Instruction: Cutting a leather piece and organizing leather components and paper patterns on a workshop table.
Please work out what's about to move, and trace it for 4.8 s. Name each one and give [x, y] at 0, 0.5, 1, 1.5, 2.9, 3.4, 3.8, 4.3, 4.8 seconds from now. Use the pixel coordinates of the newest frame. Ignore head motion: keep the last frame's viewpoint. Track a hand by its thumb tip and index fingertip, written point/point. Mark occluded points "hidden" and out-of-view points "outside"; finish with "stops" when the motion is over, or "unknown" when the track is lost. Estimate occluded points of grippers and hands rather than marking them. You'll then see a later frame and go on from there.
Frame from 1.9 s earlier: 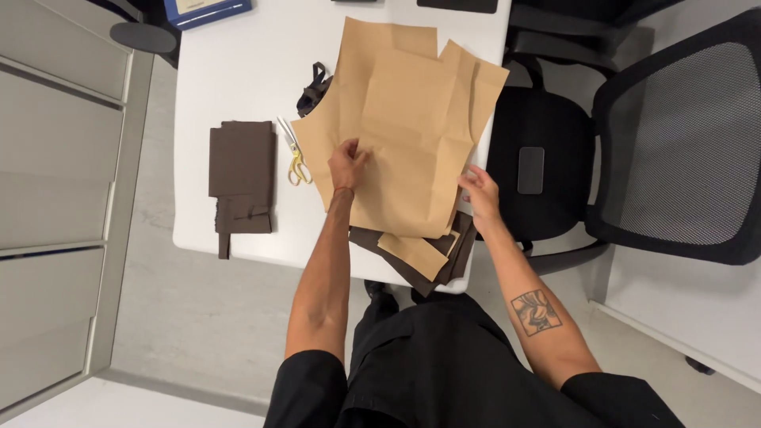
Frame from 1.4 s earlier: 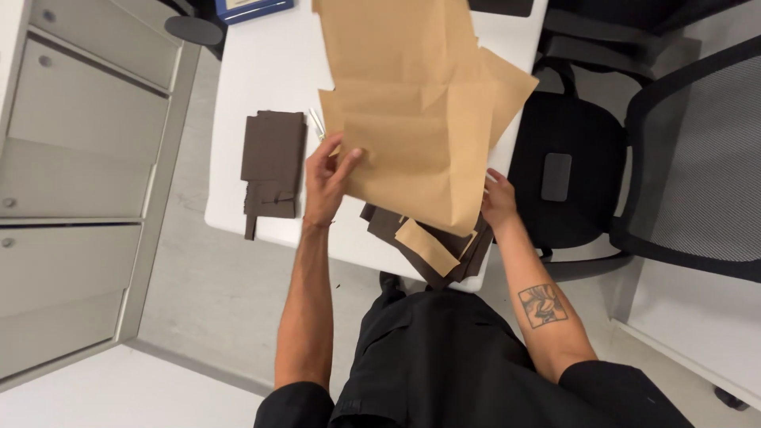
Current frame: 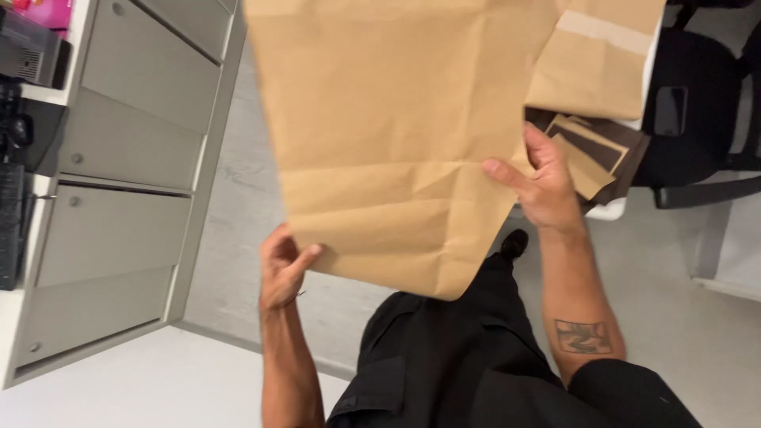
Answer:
large brown paper pattern: [395, 137] [423, 186] [452, 269] [469, 212] [458, 295] [464, 314] [479, 288] [489, 290] [471, 205]
left hand: [315, 245]/[307, 228] [349, 231]/[355, 219] [360, 208]/[385, 213] [401, 199]/[380, 168] [400, 270]/[409, 286] [360, 240]/[358, 254] [345, 233]/[350, 254] [393, 277]/[398, 199] [427, 227]/[425, 193]
right hand: [495, 167]/[495, 122] [510, 211]/[512, 193] [589, 218]/[561, 213] [536, 227]/[546, 186] [488, 321]/[461, 216] [539, 296]/[520, 237] [544, 257]/[540, 235] [528, 240]/[518, 231] [562, 165]/[506, 154]

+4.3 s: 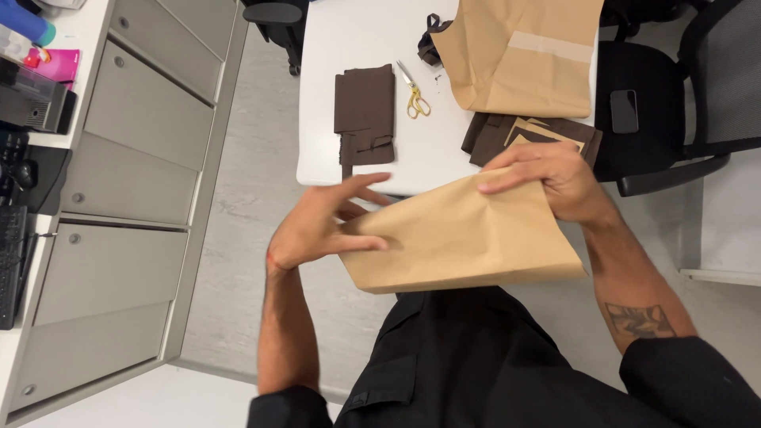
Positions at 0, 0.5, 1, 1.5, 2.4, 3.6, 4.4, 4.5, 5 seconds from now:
large brown paper pattern: [466, 235] [451, 182] [442, 184] [474, 217] [437, 199] [455, 196] [458, 201] [460, 206] [465, 234]
left hand: [381, 229]/[381, 167] [412, 200]/[408, 174] [409, 197]/[395, 156] [459, 230]/[428, 161] [416, 211]/[428, 209] [419, 224]/[431, 198] [438, 224]/[438, 211] [446, 233]/[437, 207] [426, 255]/[427, 253]
right hand: [495, 191]/[485, 181] [525, 136]/[479, 140] [463, 202]/[453, 174] [445, 207]/[438, 186] [454, 220]/[474, 169] [473, 201]/[475, 180] [470, 221]/[470, 196] [468, 230]/[466, 201] [466, 253]/[470, 227]

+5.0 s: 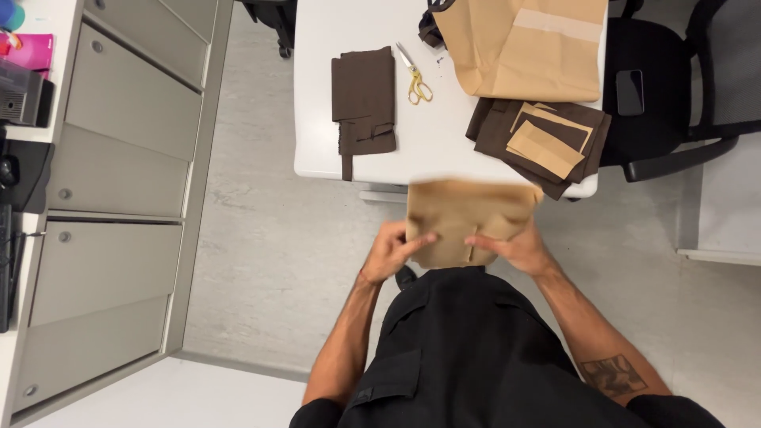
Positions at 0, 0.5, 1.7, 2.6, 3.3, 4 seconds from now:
large brown paper pattern: [470, 222] [482, 361] [475, 365] [467, 371] [432, 267] [503, 173]
left hand: [430, 245]/[431, 243] [402, 395]/[448, 386] [471, 327]/[503, 321] [485, 334]/[510, 338] [369, 280]/[405, 261] [497, 187]/[489, 182]
right hand: [471, 243]/[475, 216] [547, 400]/[499, 367] [563, 339]/[490, 374] [611, 382]/[521, 338] [452, 291]/[448, 270] [538, 179]/[565, 145]

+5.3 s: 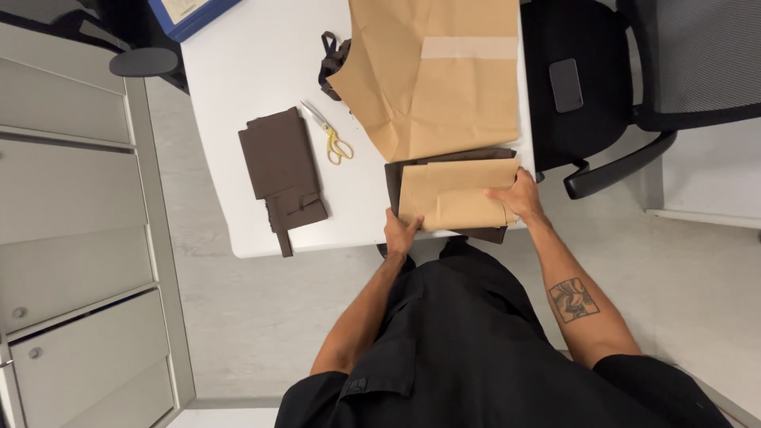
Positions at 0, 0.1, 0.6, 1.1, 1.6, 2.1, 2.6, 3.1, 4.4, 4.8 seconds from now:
large brown paper pattern: [458, 195] [449, 197] [428, 200] [422, 197] stops
brown paper pattern with tape strip: [438, 74] [438, 74] [438, 74] [438, 74] [438, 74] [438, 74] [438, 74] [438, 74] [461, 66] [457, 79]
stack of dark brown leather pieces with small paper patterns: [452, 190] [443, 191] [421, 195] [415, 194] stops
left hand: [423, 215]/[400, 209] [417, 222]/[394, 216] [392, 222]/[362, 201] [432, 241]/[447, 196] [434, 244]/[443, 193] [435, 229]/[432, 187] [425, 211]/[412, 176] [424, 213]/[437, 195] [432, 238]/[440, 210] [425, 212]/[428, 197]
right hand: [485, 192]/[507, 170] [477, 195]/[497, 171] [458, 196]/[489, 164] [458, 192]/[494, 161] [460, 195]/[489, 163] [479, 179]/[504, 159] [463, 199]/[494, 165] [461, 189]/[484, 166] [549, 131]/[540, 125] [505, 165]/[485, 163]

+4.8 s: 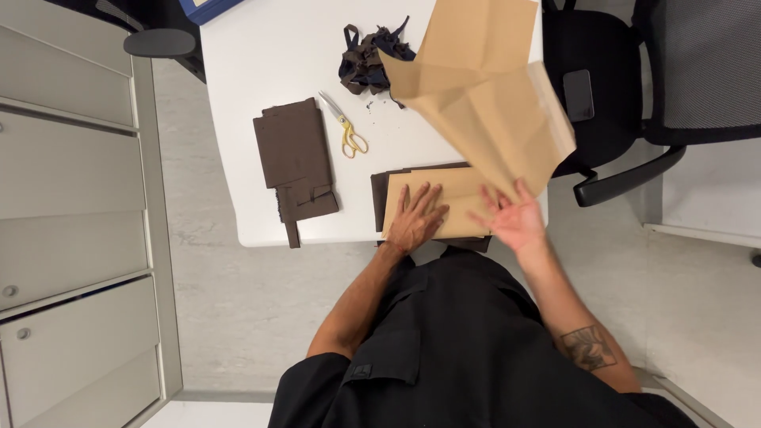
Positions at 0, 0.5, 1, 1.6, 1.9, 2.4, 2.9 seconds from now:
brown paper pattern with tape strip: [485, 89] [487, 98] [485, 95] [483, 99] [480, 137] [493, 139] [495, 155]
gold-handled scissors: [347, 127] [344, 126] [373, 166] [440, 221] [426, 231] stops
left hand: [440, 219]/[444, 204] [364, 138]/[335, 124] [382, 182]/[371, 169] [436, 212]/[427, 190] [402, 160]/[419, 157] [399, 180]/[391, 155] [441, 200]/[437, 124]
right hand: [524, 177]/[504, 174] [511, 187]/[489, 188] [518, 183]/[494, 187] [513, 192]/[497, 191] [507, 227]/[510, 210] [553, 200]/[553, 188] [504, 264]/[501, 227]

